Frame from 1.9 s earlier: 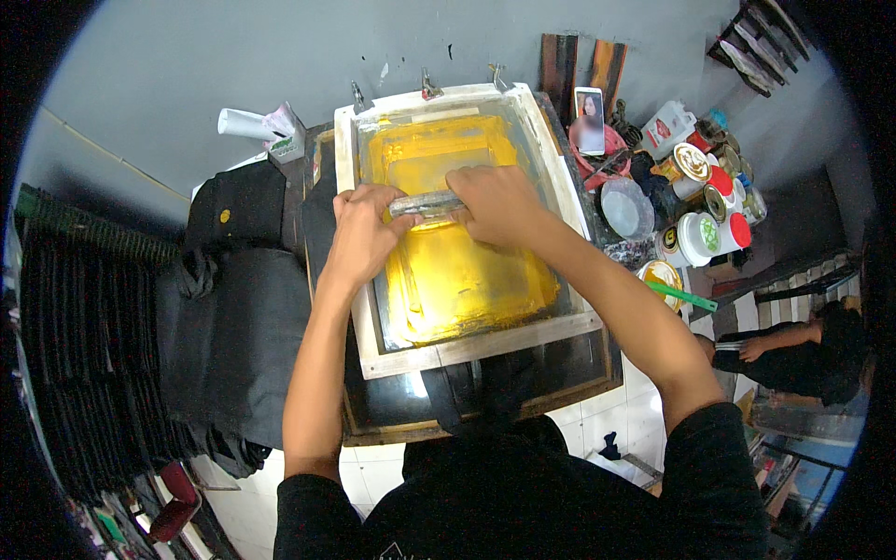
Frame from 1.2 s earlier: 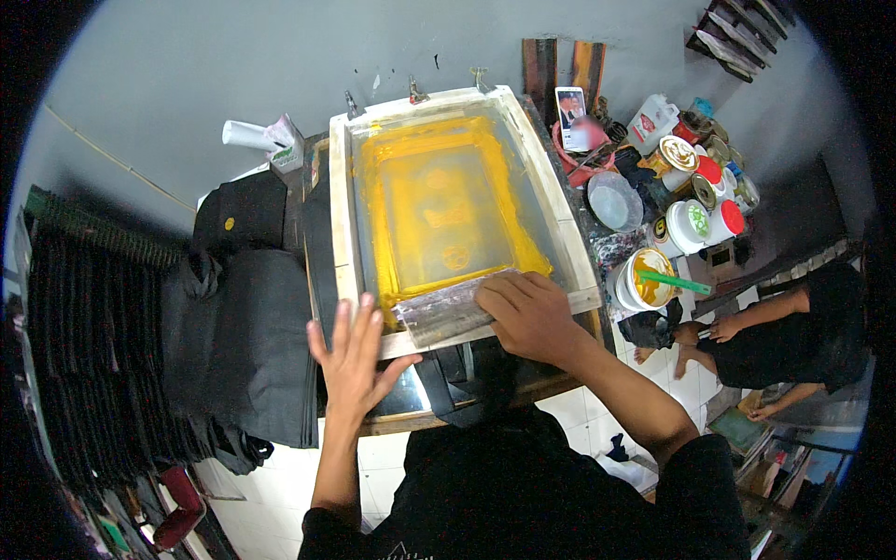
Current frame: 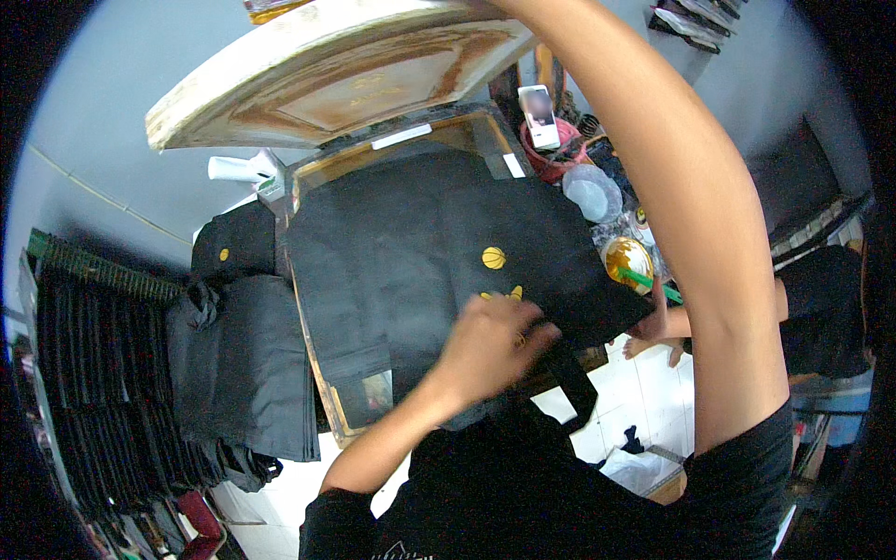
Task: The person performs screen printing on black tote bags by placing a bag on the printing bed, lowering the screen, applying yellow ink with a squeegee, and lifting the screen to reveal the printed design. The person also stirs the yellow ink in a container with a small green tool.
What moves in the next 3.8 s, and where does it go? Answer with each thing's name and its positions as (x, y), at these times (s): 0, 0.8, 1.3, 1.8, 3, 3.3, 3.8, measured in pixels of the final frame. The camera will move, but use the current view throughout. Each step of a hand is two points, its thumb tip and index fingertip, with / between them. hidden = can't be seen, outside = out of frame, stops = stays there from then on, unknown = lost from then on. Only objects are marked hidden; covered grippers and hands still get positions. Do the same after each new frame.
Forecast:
ink-stained squeegee: (277, 7) outside outside outside (298, 2) (428, 263) (428, 312)
wooden screen printing frame: (357, 77) (349, 77) (346, 69) (347, 65) (379, 77) (433, 208) (418, 223)
black tote bag: (455, 273) (655, 273) hidden hidden hidden hidden hidden
black tote bag: (245, 364) (422, 260) (422, 258) (419, 249) (459, 373) stops
left hand: (548, 335)/(533, 318) (428, 184)/(413, 166) (436, 163)/(432, 145) (474, 157)/(435, 129) (460, 138)/(430, 126) (403, 350)/(416, 346) (410, 366)/(426, 355)
right hand: outside outside outside outside outside (455, 262)/(446, 247) (462, 309)/(450, 296)

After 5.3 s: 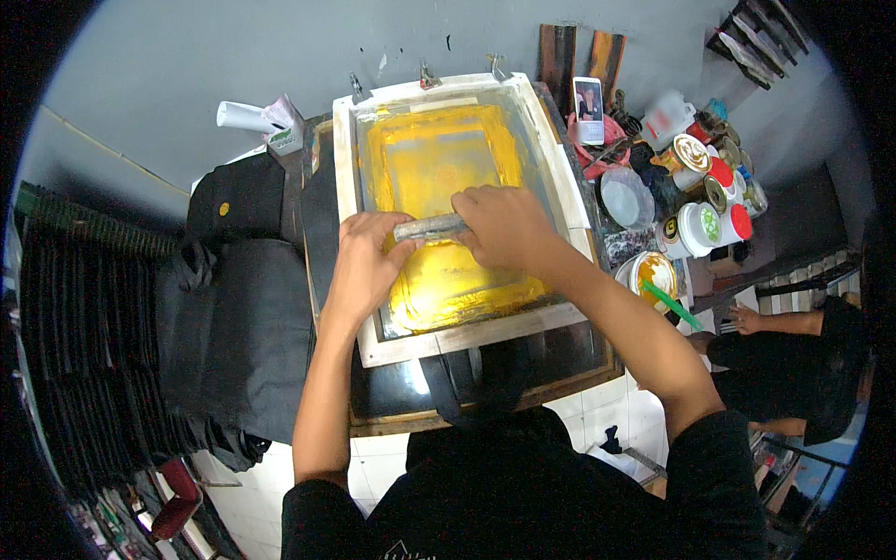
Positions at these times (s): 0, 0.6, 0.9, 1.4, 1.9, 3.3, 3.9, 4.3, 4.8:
ink-stained squeegee: (431, 228) (468, 310) (456, 77) outside hidden outside outside stops
wooden screen printing frame: (458, 217) (458, 217) (451, 160) (433, 44) (388, 26) (418, 24) (405, 13) stops
black tote bag: (469, 372) (469, 372) (469, 372) (450, 237) (446, 236) hidden hidden hidden hidden
black tote bag: (232, 336) (232, 336) (232, 336) (232, 336) (232, 336) (440, 238) (451, 233) stops
left hand: (414, 244)/(403, 223) (421, 357)/(363, 308) (479, 333)/(461, 308) (512, 306)/(505, 296) (518, 296)/(518, 285) (458, 128)/(448, 116) (511, 156)/(475, 113) (532, 154)/(468, 114) (537, 148)/(470, 112)
right hand: (464, 236)/(467, 214) (504, 311)/(495, 295) (531, 85)/(523, 56) outside outside outside outside outside outside

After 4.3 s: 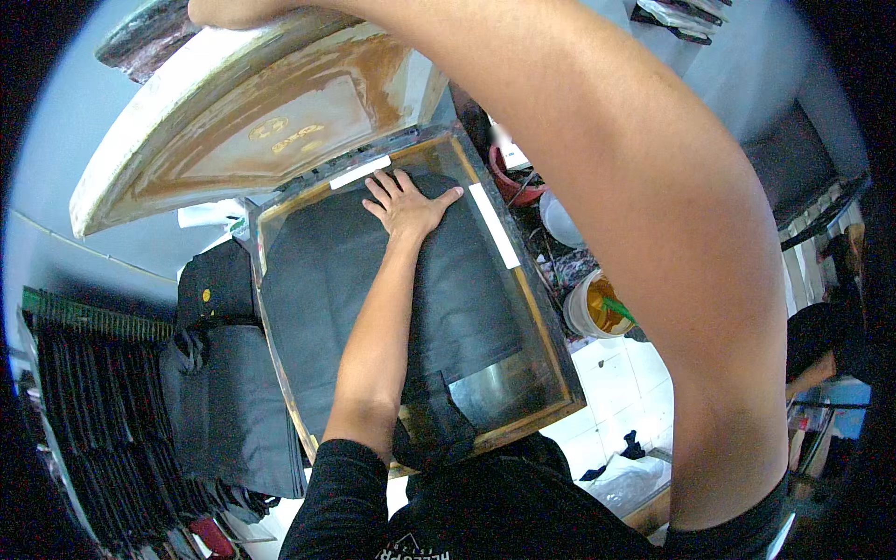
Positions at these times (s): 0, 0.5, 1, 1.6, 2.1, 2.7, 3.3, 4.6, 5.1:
ink-stained squeegee: (151, 36) (150, 42) (150, 45) (337, 309) (400, 377) (340, 199) (335, 212) (354, 302) (334, 276)
wooden screen printing frame: (266, 119) (265, 124) (264, 128) (368, 279) (392, 270) (398, 278) (388, 272) stops
black tote bag: (392, 287) (394, 287) (404, 339) (422, 421) stops
right hand: outside outside outside (374, 320)/(370, 290) (430, 369)/(422, 351) (358, 193)/(350, 170) (365, 212)/(364, 191) (380, 299)/(378, 257) (639, 314)/(658, 296)

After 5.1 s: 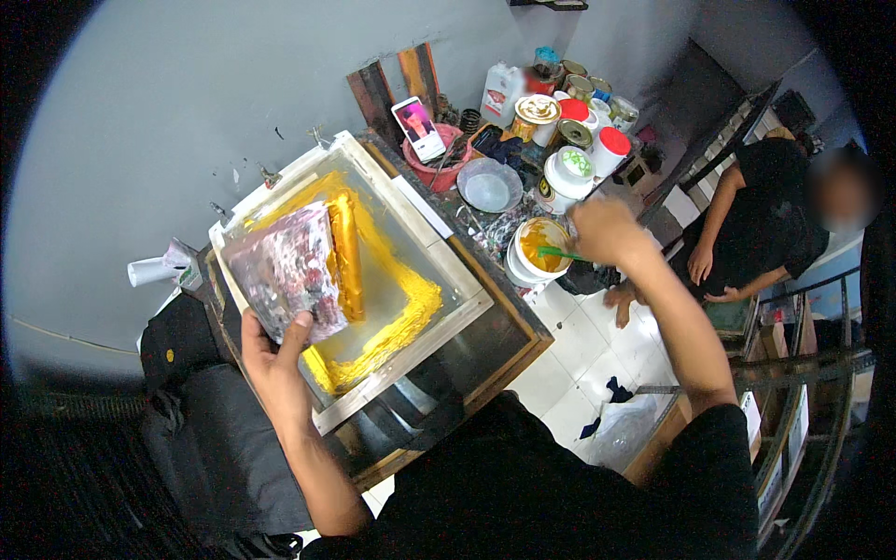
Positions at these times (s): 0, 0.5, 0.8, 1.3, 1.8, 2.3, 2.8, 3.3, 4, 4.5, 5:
ink-stained squeegee: (294, 270) (494, 225) (520, 217) (516, 202) (525, 207) stops
green spatula: (560, 253) (551, 254) (568, 251) (618, 225) (618, 198) (619, 199) (618, 199) (615, 201) (601, 209) (591, 222) (588, 229)
left hand: (308, 316)/(282, 290) (485, 262)/(471, 234) (506, 246)/(498, 219) (499, 227)/(495, 203) (506, 230)/(503, 203) stops
right hand: (568, 243)/(580, 225) (572, 264)/(574, 257) (591, 263)/(592, 252) (653, 248)/(656, 235) (655, 222)/(658, 211) (654, 222)/(657, 212) (653, 220)/(657, 211) (648, 219)/(652, 211) (639, 223)/(640, 212) (629, 233)/(630, 223) (621, 237)/(624, 229)

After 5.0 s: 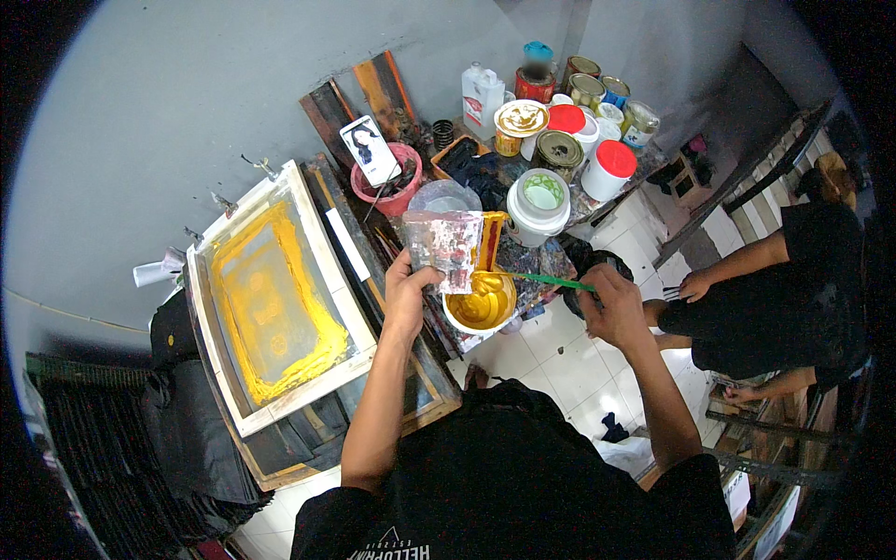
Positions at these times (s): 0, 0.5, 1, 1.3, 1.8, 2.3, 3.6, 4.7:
ink-stained squeegee: (452, 249) (450, 249) (434, 242) (409, 248) (209, 259) (230, 231) stops
green spatula: (540, 279) (539, 284) (528, 286) (515, 286) (509, 292) (510, 288) (505, 304) (362, 310)
white tub of yellow ink: (480, 300) (480, 300) (480, 300) (480, 300) (480, 300) (480, 300) (482, 307) (337, 323)
left hand: (437, 276)/(436, 247) (437, 274)/(435, 247) (427, 269)/(421, 240) (405, 280)/(391, 249) (202, 296)/(192, 275) (209, 242)/(205, 229) (458, 287)/(453, 279) (303, 342)/(301, 316)
right hand: (585, 293)/(588, 284) (581, 295)/(581, 287) (567, 299)/(570, 290) (560, 300)/(561, 293) (550, 303)/(551, 296) (551, 302)/(549, 288) (526, 310)/(518, 301) (388, 328)/(370, 316)

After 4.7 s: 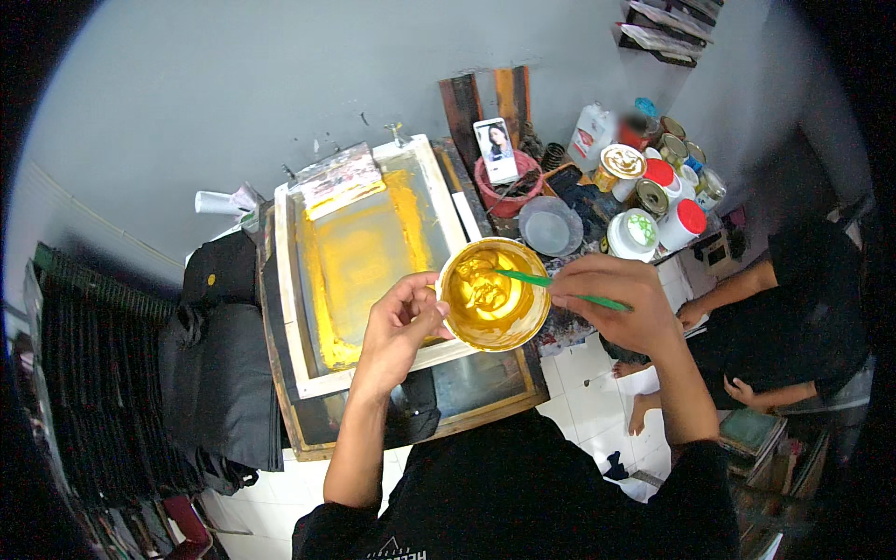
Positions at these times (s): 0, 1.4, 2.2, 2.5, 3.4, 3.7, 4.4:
green spatula: (546, 283) (366, 313) (397, 216) (390, 218) (381, 254) (464, 235) (613, 301)
white tub of yellow ink: (493, 294) (304, 294) (258, 262) (213, 281) (223, 291) (285, 274) (582, 294)
left hand: (446, 306)/(444, 280) (294, 339)/(278, 310) (254, 294)/(245, 283) (216, 320)/(211, 309) (227, 323)/(219, 308) (280, 301)/(269, 285) (555, 288)/(551, 282)
right hand: (564, 303)/(558, 289) (392, 326)/(390, 318) (457, 245)/(451, 237) (393, 240)/(393, 223) (398, 248)/(403, 247) (521, 239)/(514, 234) (601, 338)/(603, 306)

